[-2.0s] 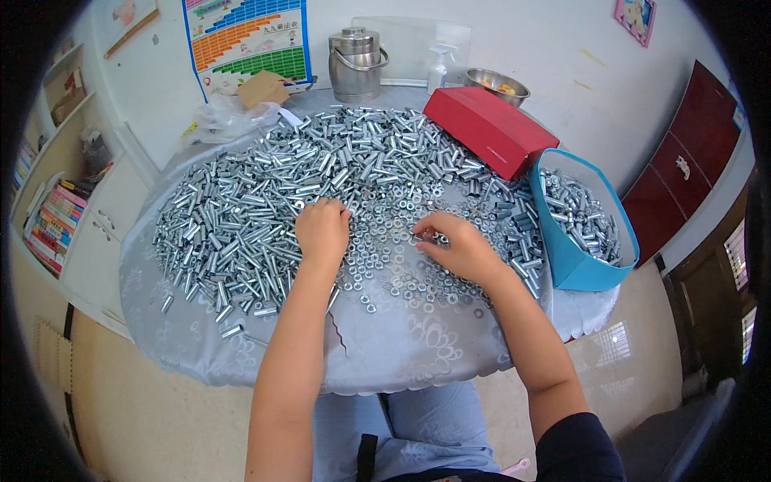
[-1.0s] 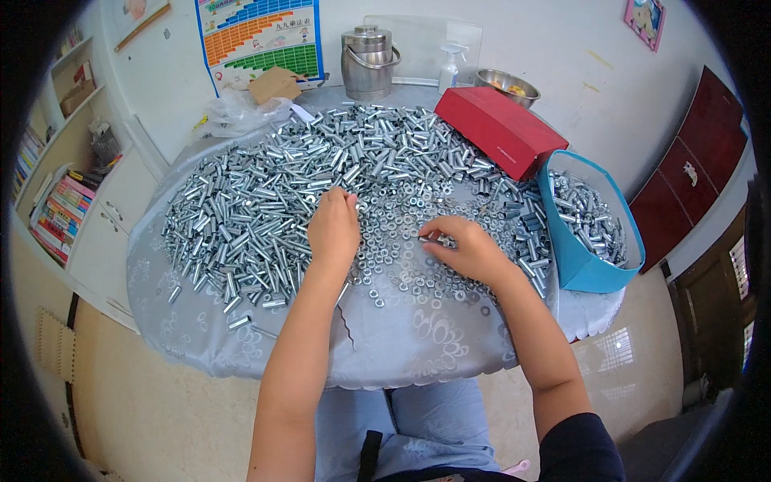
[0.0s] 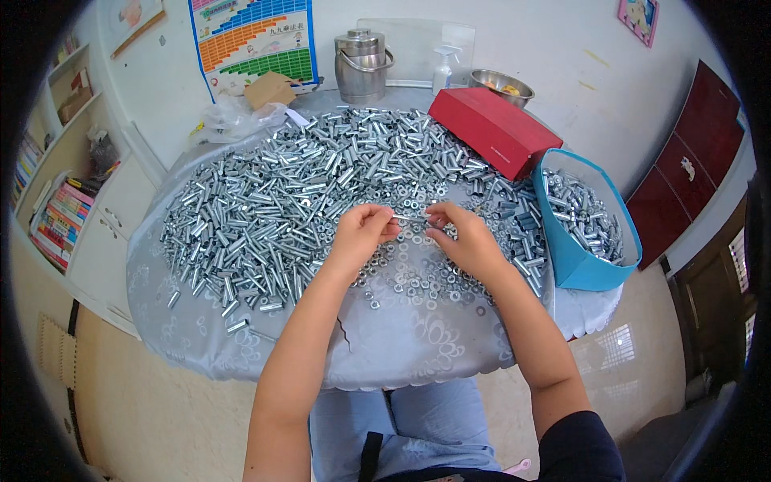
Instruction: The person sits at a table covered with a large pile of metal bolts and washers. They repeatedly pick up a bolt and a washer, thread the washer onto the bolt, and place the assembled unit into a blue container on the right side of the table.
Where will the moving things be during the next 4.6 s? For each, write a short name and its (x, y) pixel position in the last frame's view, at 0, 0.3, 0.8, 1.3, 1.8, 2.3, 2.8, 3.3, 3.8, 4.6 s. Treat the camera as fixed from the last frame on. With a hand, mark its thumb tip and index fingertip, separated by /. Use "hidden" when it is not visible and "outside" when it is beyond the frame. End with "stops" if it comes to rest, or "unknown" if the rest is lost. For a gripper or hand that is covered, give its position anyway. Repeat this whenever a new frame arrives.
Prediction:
threaded steel bolt: (407, 218) (408, 220) (407, 223) (415, 233) (417, 233) (417, 235) (416, 226) (418, 242) (387, 217) (386, 215)
steel anchor sleeve: (431, 219) (429, 223) (428, 227) (429, 234) (429, 232) (428, 235) (418, 224) (417, 244) hidden hidden
left hand: (387, 209)/(392, 214) (392, 211)/(397, 216) (390, 212)/(395, 217) (411, 228)/(415, 230) (414, 230)/(418, 232) (409, 227)/(416, 232) (402, 219)/(407, 224) (413, 214)/(424, 245) (379, 197)/(372, 235) (378, 196)/(376, 232)
right hand: (433, 233)/(432, 212) (430, 236)/(430, 215) (429, 236)/(427, 216) (429, 240)/(423, 223) (429, 242)/(423, 226) (426, 243)/(421, 225) (437, 220)/(432, 214) (433, 225)/(429, 213) (426, 233)/(426, 227) (413, 261)/(412, 253)

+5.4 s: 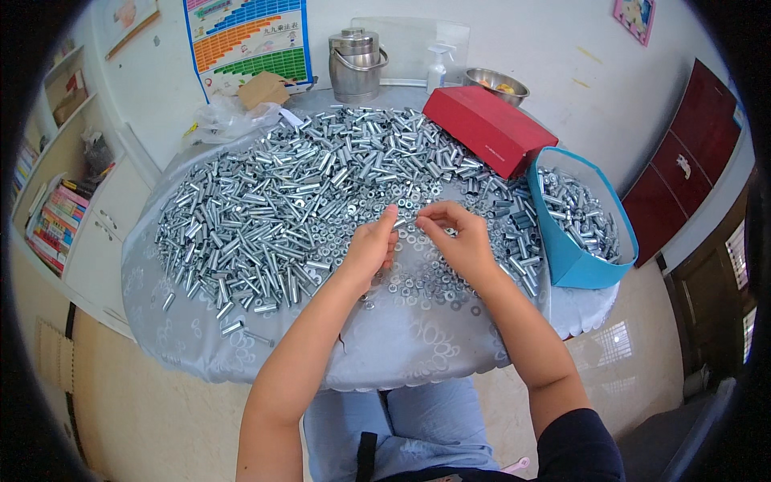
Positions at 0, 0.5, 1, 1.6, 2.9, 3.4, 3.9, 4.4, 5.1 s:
small spring washer: hidden hidden (423, 237) (419, 215) (414, 225) hidden hidden hidden hidden
left hand: (392, 205)/(393, 241) (389, 202)/(378, 241) (383, 199)/(373, 236) (393, 202)/(383, 240) (403, 206)/(389, 243) (386, 196)/(379, 236) stops
right hand: (423, 222)/(424, 212) (417, 229)/(411, 217) (430, 241)/(429, 235) (425, 220)/(427, 217) (420, 229)/(418, 219) (425, 226)/(424, 217) (426, 240)/(415, 228) (436, 239)/(428, 228) (437, 240)/(432, 229)

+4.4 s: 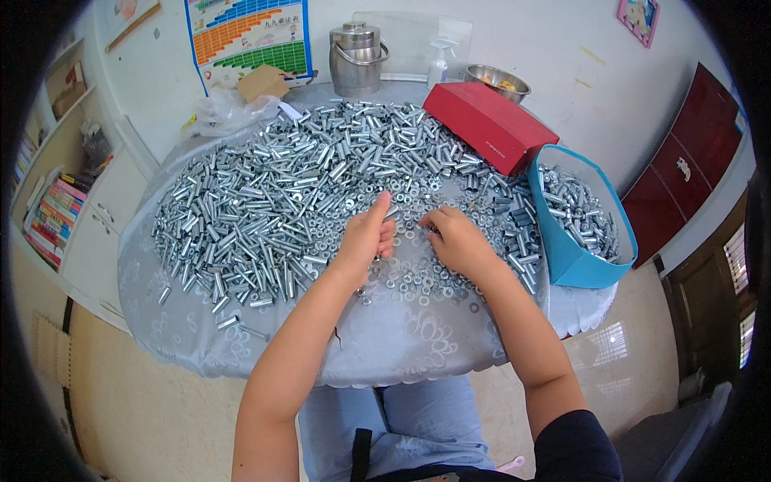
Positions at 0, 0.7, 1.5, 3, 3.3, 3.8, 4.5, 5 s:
threaded steel bolt: (392, 213) (395, 214) (398, 221) (409, 229) (413, 231) (407, 225) stops
small steel nut: (428, 228) (428, 228) (418, 212) (417, 228) (422, 231) (416, 223) stops
left hand: (386, 191)/(378, 231) (388, 193)/(380, 233) (394, 198)/(381, 235) (404, 211)/(395, 249) (408, 213)/(400, 252) (399, 204)/(393, 246) stops
right hand: (435, 234)/(427, 224) (436, 236)/(431, 224) (421, 221)/(420, 202) (441, 197)/(420, 236) (450, 188)/(426, 216) (440, 195)/(426, 203) (439, 199)/(428, 199) (434, 203)/(426, 206)

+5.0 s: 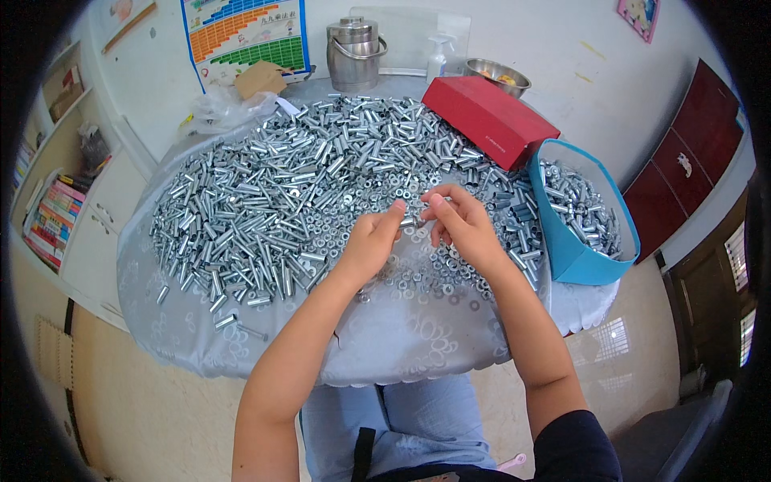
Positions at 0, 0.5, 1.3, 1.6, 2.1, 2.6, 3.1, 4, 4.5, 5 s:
threaded steel bolt: (407, 223) (403, 218) (403, 221) (403, 219) (404, 219) (405, 221) (407, 229) (474, 183) hidden hidden
right hand: (433, 198)/(425, 202) (435, 203)/(426, 195) (421, 229)/(419, 202) (421, 230)/(416, 211) (418, 226)/(413, 212) (417, 222)/(411, 214) (416, 223)/(413, 229) (483, 168)/(468, 184) (557, 157)/(547, 148) (510, 218)/(503, 205)

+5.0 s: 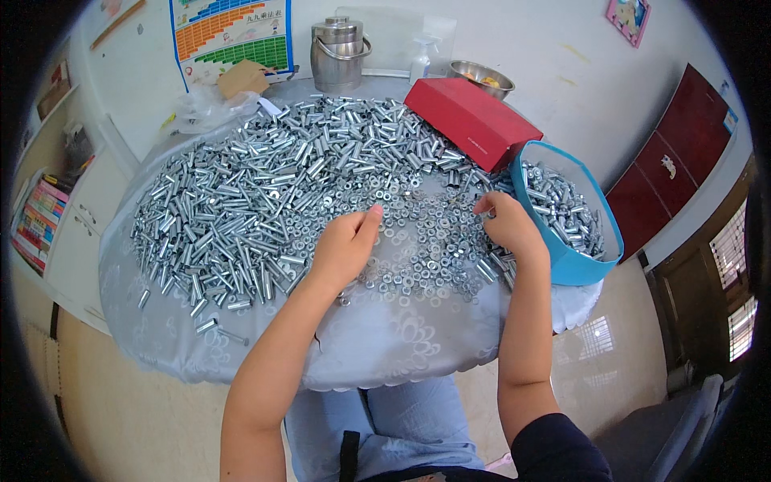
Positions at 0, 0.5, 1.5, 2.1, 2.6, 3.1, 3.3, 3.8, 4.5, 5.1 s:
steel anchor sleeve: hidden (480, 213) (405, 216) (405, 214) (402, 200) (405, 201) (396, 205) (403, 217) hidden hidden
threaded steel bolt: hidden hidden hidden hidden (364, 198) (374, 203) (377, 209) (402, 218) (369, 220) (363, 214)
left hand: (379, 210)/(369, 241) (307, 177)/(305, 195) (301, 218)/(294, 208) (304, 215)/(298, 209) (353, 204)/(346, 195) (362, 212)/(356, 203) (372, 218)/(368, 208) (397, 230)/(398, 230) (364, 195)/(355, 236) (358, 194)/(347, 232)
right hand: (492, 219)/(485, 206) (487, 222)/(479, 213) (407, 224)/(404, 208) (402, 228)/(402, 201) (416, 205)/(415, 195) (419, 201)/(418, 194) (415, 205)/(414, 196) (418, 202)/(405, 199) (400, 211)/(395, 205) (405, 242)/(409, 232)

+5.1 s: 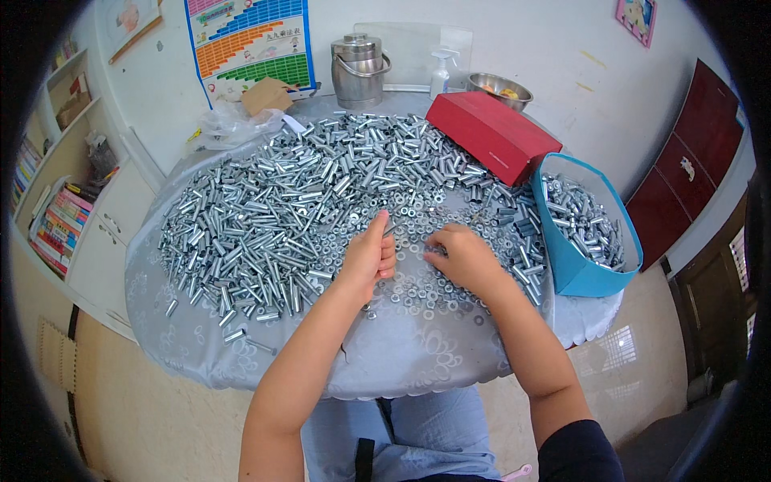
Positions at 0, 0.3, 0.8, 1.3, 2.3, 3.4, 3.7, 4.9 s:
threaded steel bolt: (389, 230) (391, 231) (402, 235) (399, 235) (379, 226) (405, 238) stops
flat steel washer: (428, 249) (426, 251) (420, 226) (412, 229) hidden hidden hidden hidden
left hand: (384, 211)/(374, 248) (387, 212)/(376, 249) (397, 215)/(383, 252) (393, 215)/(384, 251) (374, 207)/(368, 244) (400, 216)/(387, 254) stops
right hand: (429, 257)/(434, 247) (429, 257)/(435, 250) (426, 229)/(428, 224) (423, 239)/(420, 224) (425, 270)/(417, 258) (430, 232)/(430, 220) stops

